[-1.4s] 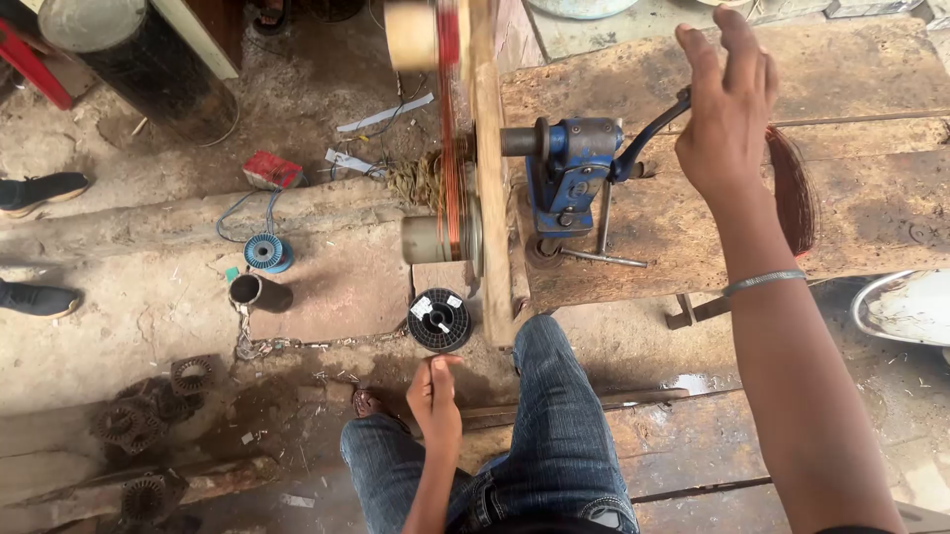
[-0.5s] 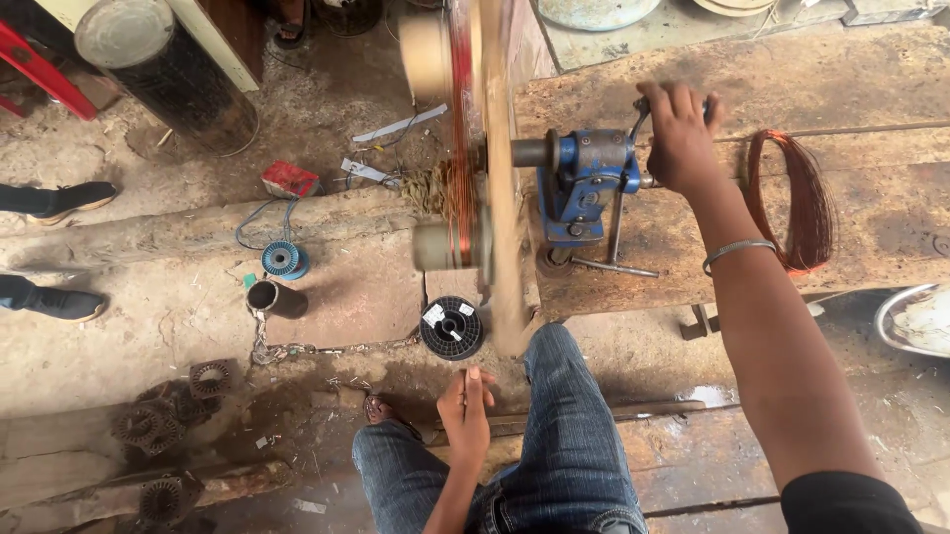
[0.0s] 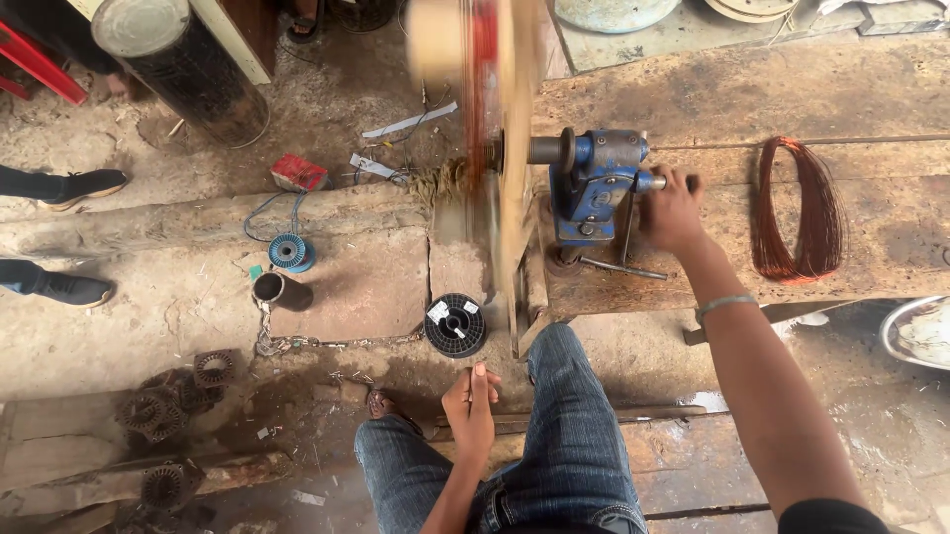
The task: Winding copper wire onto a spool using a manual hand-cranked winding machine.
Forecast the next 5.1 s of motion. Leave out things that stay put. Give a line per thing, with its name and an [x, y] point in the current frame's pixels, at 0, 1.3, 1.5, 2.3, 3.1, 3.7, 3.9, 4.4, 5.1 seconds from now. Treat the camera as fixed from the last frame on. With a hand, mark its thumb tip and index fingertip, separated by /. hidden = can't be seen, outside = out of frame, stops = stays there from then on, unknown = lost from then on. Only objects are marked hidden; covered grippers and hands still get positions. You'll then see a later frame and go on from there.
winding machine crank handle: [653, 184] [685, 123] [665, 117] [658, 246] [680, 114] [636, 217] [644, 234] [703, 192] [655, 162]
copper wire coil: [477, 133] [473, 149] [475, 146] [479, 156] [476, 158] [473, 159] [469, 149] [477, 131] [474, 161]
right hand: [647, 206]/[642, 185] [729, 108]/[724, 99] [689, 98]/[682, 100] [682, 274]/[676, 263] [712, 120]/[706, 86] [648, 236]/[639, 212] [659, 263]/[656, 243] [754, 179]/[736, 182] [648, 201]/[646, 154]

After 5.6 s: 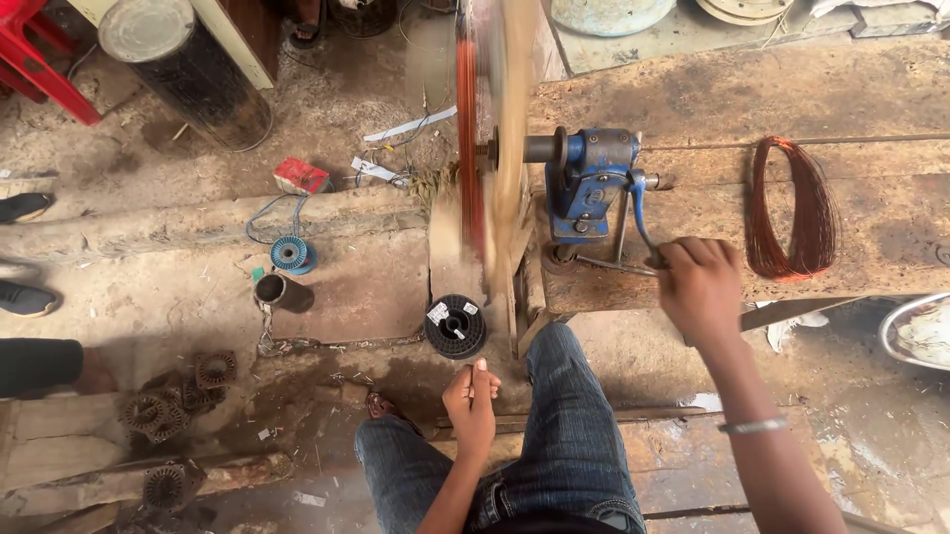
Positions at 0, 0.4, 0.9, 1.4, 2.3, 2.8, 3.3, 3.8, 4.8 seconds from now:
winding machine crank handle: [647, 240] [690, 158] [643, 136] [645, 236] [646, 139] [648, 243] [680, 140] [654, 180] [660, 125]
copper wire coil: [469, 148] [470, 157] [467, 161] [470, 157] [473, 161] [476, 165] [469, 144] [486, 179] [469, 160]
right hand: [664, 260]/[665, 256] [733, 125]/[733, 135] [648, 156]/[642, 128] [661, 256]/[658, 254] [672, 148]/[653, 115] [678, 272]/[662, 253] [723, 96]/[723, 95] [659, 182]/[647, 172] [691, 118]/[694, 84]

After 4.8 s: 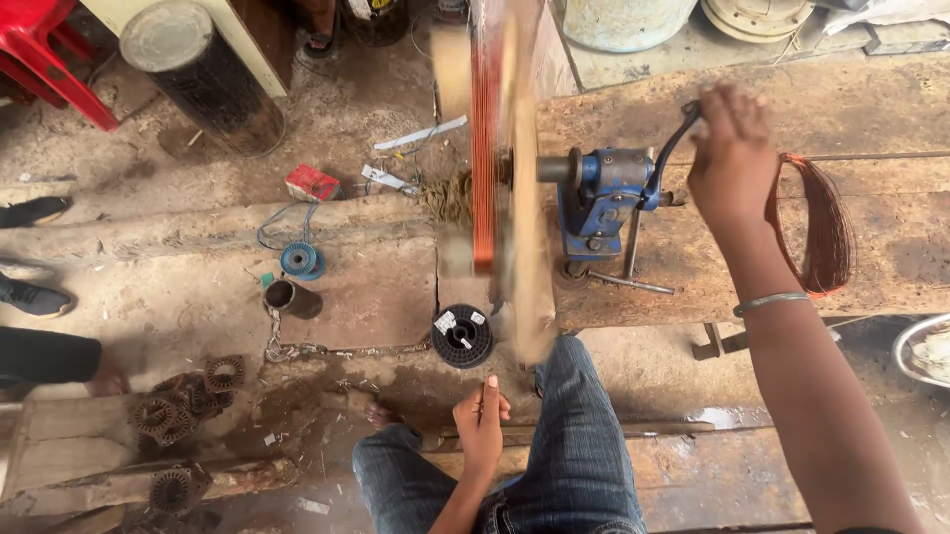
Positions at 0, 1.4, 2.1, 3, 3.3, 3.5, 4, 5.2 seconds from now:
winding machine crank handle: [672, 138] [695, 154] [647, 228] [674, 141] [659, 207] [646, 240] [698, 211] [657, 220]
copper wire coil: [482, 171] [489, 182] [490, 154] [489, 170] [490, 200] [483, 183] [488, 140] [492, 162]
left hand: [493, 382]/[504, 409] [489, 381]/[503, 404] [492, 381]/[506, 404] [492, 383]/[506, 409] [490, 384]/[507, 407] [487, 385]/[504, 407] [485, 387]/[504, 409] [483, 287]/[484, 321]
right hand: [704, 131]/[706, 98] [755, 131]/[734, 111] [642, 241]/[658, 243] [673, 166]/[691, 103] [631, 234]/[662, 179] [626, 273]/[654, 239] [735, 183]/[736, 196] [640, 255]/[656, 223]

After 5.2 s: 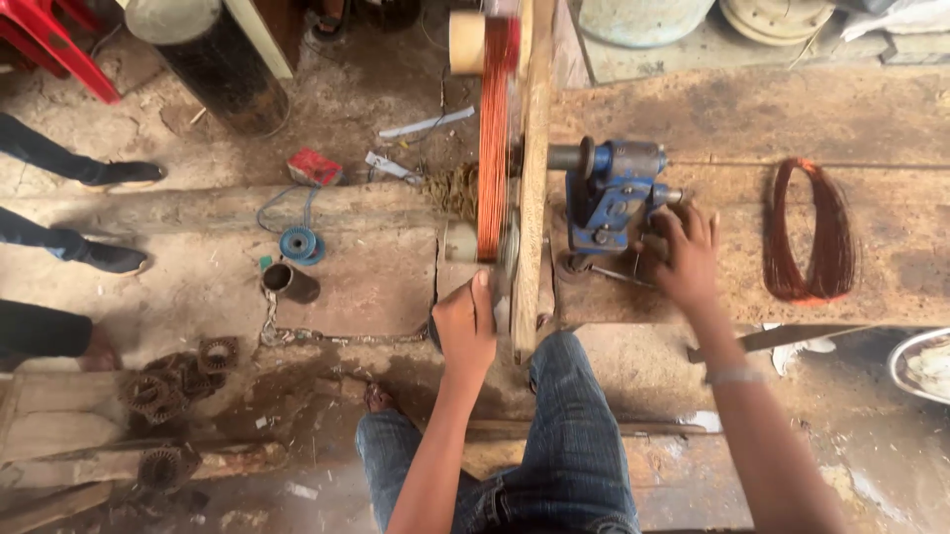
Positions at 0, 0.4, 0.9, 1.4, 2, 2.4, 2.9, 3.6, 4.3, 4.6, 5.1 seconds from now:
winding machine crank handle: [658, 215] [684, 209] stops
wooden winding frame with spools: [528, 160] [532, 154] [530, 164] [519, 237] hidden hidden hidden [530, 166] stops
left hand: [479, 275]/[479, 309] [486, 308]/[486, 355] [463, 291]/[421, 244] [489, 208]/[489, 178] [447, 153]/[459, 109] [445, 171]/[452, 104] [433, 171]/[445, 148] [517, 278]/[515, 295] [375, 288]/[373, 256] [546, 354]/[552, 341] [472, 210]/[476, 205]
right hand: [638, 250]/[655, 218] [604, 226]/[621, 191] [583, 211]/[570, 175] [473, 134]/[503, 138] [496, 158]/[498, 136] [476, 157]/[479, 155] [473, 130]/[476, 130] [653, 411]/[651, 419] [628, 486]/[609, 469] [678, 241]/[673, 211] [597, 166]/[595, 172]

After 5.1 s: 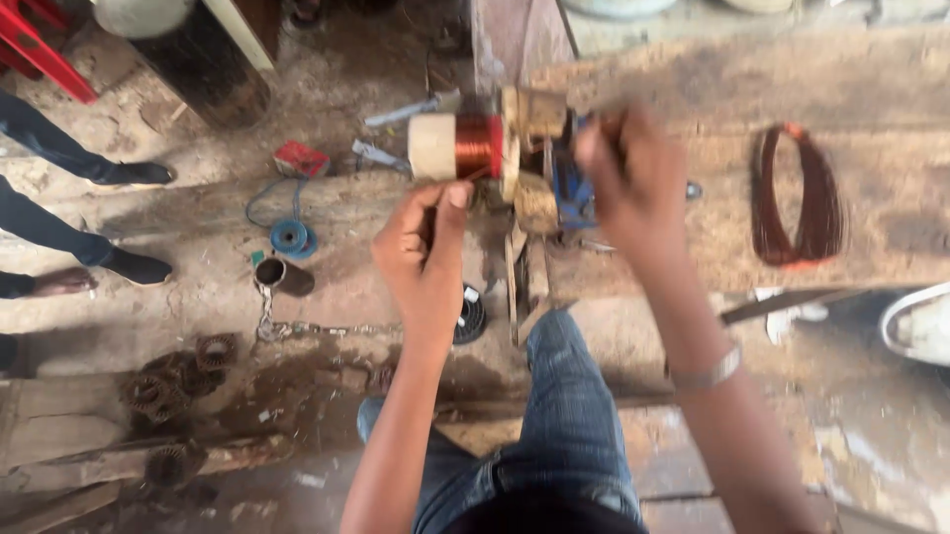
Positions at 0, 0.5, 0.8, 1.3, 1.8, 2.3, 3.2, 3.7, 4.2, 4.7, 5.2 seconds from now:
wooden winding frame with spools: [517, 153] [516, 149] [517, 140] [523, 111] [520, 128] stops
copper wire coil: [473, 145] [467, 147] [465, 139] [453, 113] [452, 120] [454, 127] [483, 308] [519, 354] [395, 362] [524, 384] [513, 342]
left hand: [459, 202]/[464, 197] [450, 46]/[474, 108] [411, 23]/[423, 89] outside/[473, 50] [460, 3]/[456, 63] [479, 19]/[457, 72] [452, 285]/[461, 308] [506, 360]/[507, 353] [487, 362]/[489, 350] [492, 365]/[499, 351] [483, 357]/[509, 331]
right hand: [582, 155]/[580, 161] [449, 263]/[487, 188] [442, 258]/[485, 170] [480, 210]/[459, 211] [477, 192]/[451, 189] [457, 195]/[437, 196] [481, 326]/[478, 336] [516, 356]/[525, 347] [535, 349]/[517, 339] [522, 335]/[526, 333] [524, 341]/[527, 317]

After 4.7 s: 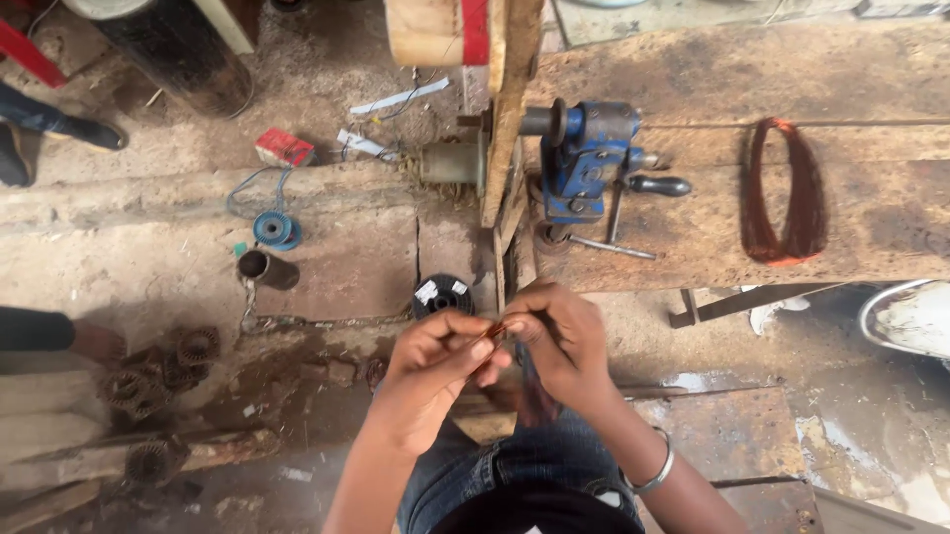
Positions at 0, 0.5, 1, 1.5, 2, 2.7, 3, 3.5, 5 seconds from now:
winding machine crank handle: [659, 185] [659, 185] [659, 185] [659, 185] [659, 185] [659, 185] [659, 185] [663, 209] [694, 116]
wooden winding frame with spools: [503, 104] [503, 104] [503, 104] [503, 104] [503, 104] [503, 104] [503, 104] [504, 116] [512, 130]
copper wire coil: [512, 363] [501, 322] [499, 358] [496, 395] [504, 350] [800, 196] stops
left hand: [480, 346]/[487, 332] [471, 337]/[496, 311] [469, 337]/[483, 332] [489, 349]/[489, 346] [410, 326]/[383, 251] [419, 247]/[420, 229] [480, 193]/[488, 179] [448, 334]/[468, 341] [475, 339]/[491, 355]
right hand: [511, 314]/[514, 312] [512, 321]/[515, 297] [504, 322]/[499, 310] [503, 349]/[516, 342] [581, 380]/[578, 383] [796, 291]/[807, 295] [628, 202]/[638, 182] [609, 191]/[615, 200] [783, 47]/[764, 55]

